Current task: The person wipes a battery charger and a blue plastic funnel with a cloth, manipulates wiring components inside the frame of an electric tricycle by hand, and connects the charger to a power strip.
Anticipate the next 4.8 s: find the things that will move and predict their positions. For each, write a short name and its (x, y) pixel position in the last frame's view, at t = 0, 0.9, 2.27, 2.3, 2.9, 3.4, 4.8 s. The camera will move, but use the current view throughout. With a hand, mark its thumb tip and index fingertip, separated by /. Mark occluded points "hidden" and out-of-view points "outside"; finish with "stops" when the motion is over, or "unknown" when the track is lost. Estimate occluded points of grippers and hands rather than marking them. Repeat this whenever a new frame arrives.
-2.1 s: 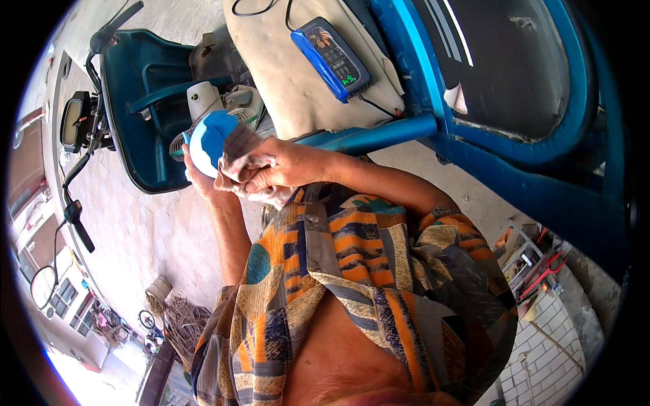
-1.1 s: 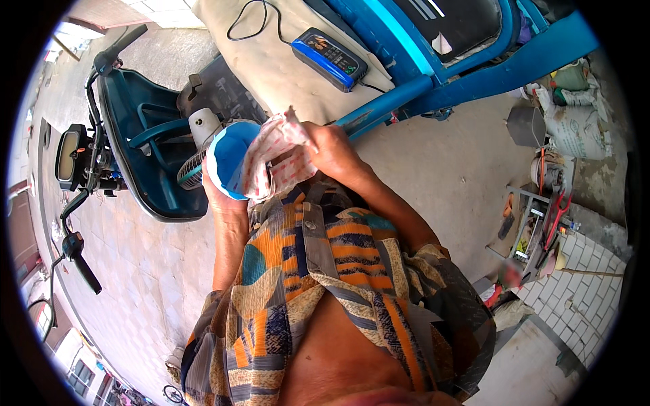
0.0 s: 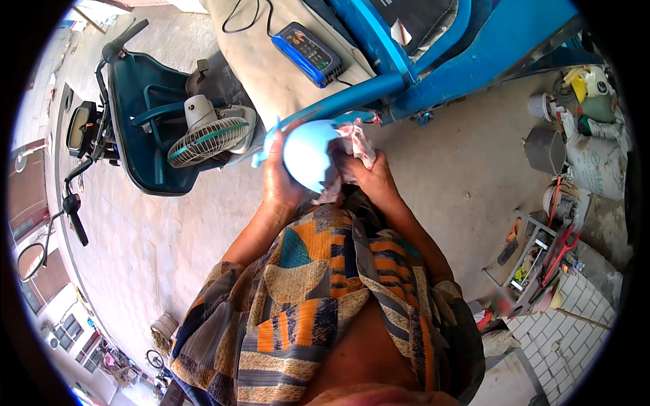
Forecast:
blue eggshell-shaped plastic cup: (308, 154) (400, 141) (386, 164) (386, 164) (380, 177) (366, 178) (359, 191)
white cloth with red pattern: (347, 154) (386, 186) (418, 186) (419, 186) (414, 179) (410, 186) (433, 180)
left hand: (275, 130)/(301, 123) (393, 104)/(412, 123) (374, 193)/(399, 129) (374, 193)/(397, 128) (380, 166)/(393, 142) (377, 140)/(384, 154) (380, 153)/(374, 173)
right hand: (344, 158)/(343, 157) (387, 178)/(403, 160) (384, 199)/(395, 187) (383, 199)/(392, 189) (377, 201)/(378, 201) (381, 204)/(393, 192) (414, 183)/(415, 172)

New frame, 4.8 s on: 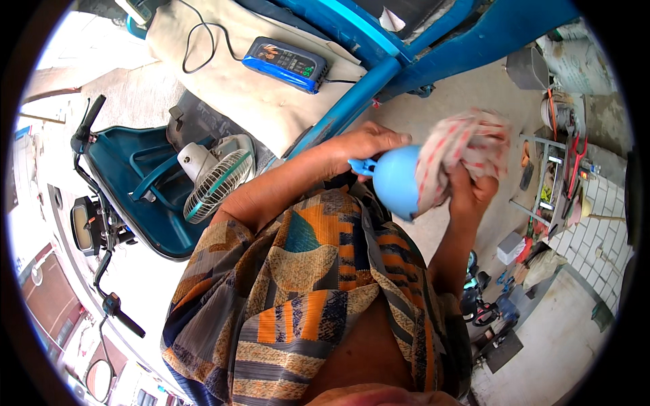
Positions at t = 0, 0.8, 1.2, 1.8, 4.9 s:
blue eggshell-shaped plastic cup: (398, 181) (402, 95) (408, 96) (315, 107) (250, 174)
white cloth with red pattern: (464, 150) (431, 142) (404, 153) (538, 72) hidden
left hand: (406, 140)/(403, 158) (370, 77)/(379, 54) (407, 122)/(391, 66) (277, 87)/(307, 92) (227, 193)/(247, 174)
right hand: (449, 158)/(446, 148) (423, 153)/(415, 142) (417, 163)/(415, 151) (514, 85)/(513, 86) unknown

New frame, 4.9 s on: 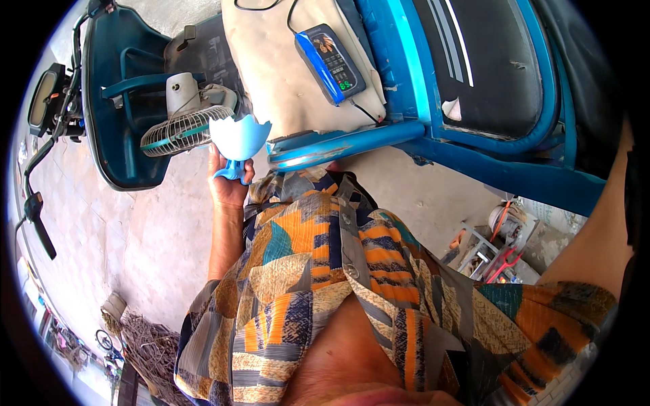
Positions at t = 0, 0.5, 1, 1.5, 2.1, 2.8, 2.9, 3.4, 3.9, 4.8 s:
blue eggshell-shaped plastic cup: (239, 140) (252, 140) (256, 137) (250, 108) (268, 85) (262, 49) (267, 52) (294, 70) (402, 137) (455, 153)
white cloth with red pattern: hidden hidden hidden (536, 182) (493, 164) (498, 169) (492, 160) (459, 159) (520, 144) (529, 116)
left hand: (207, 146)/(235, 138) (216, 144)/(248, 139) (219, 146)/(251, 137) (218, 112)/(247, 110) (242, 80)/(263, 86) (241, 46)/(256, 52) (245, 48)/(262, 55) (266, 64)/(293, 68) (394, 128)/(399, 130) (466, 155)/(436, 132)

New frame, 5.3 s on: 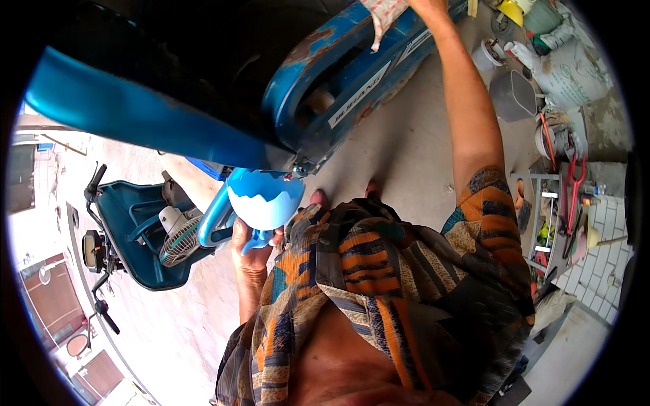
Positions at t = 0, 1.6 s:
blue eggshell-shaped plastic cup: (264, 201) (490, 46)
left hand: (233, 220)/(257, 199) (495, 64)/(467, 20)
right hand: outside (511, 82)/(478, 41)

